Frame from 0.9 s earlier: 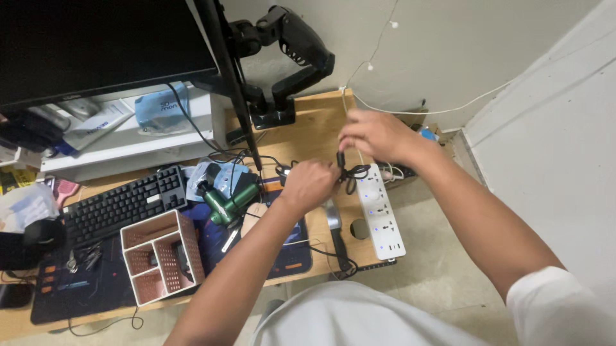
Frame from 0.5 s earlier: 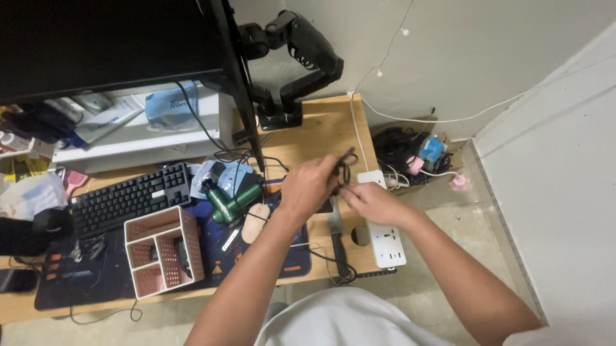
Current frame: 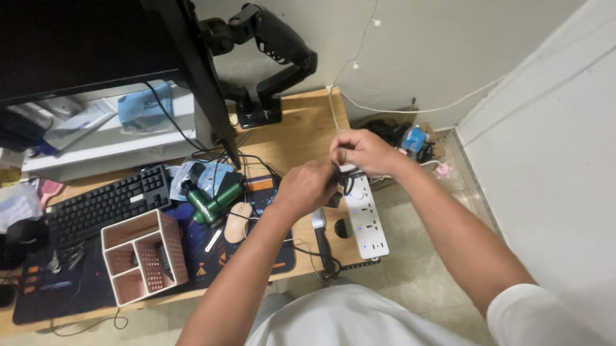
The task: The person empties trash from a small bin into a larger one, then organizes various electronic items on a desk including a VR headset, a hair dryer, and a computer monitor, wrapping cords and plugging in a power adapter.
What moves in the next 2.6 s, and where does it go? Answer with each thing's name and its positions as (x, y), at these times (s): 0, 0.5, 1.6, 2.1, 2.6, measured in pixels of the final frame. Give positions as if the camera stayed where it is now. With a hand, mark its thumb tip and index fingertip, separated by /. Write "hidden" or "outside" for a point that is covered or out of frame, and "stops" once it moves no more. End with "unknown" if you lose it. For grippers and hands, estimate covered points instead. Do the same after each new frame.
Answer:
black power adapter with cord: (342, 183) (362, 199) hidden hidden hidden
left hand: (331, 184)/(329, 171) (354, 196)/(362, 176) (390, 138)/(383, 123) (382, 154)/(375, 144) (390, 128)/(384, 126)
right hand: (331, 158)/(334, 161) (366, 180)/(354, 183) (386, 142)/(384, 145) (382, 146)/(374, 148) (392, 114)/(378, 121)

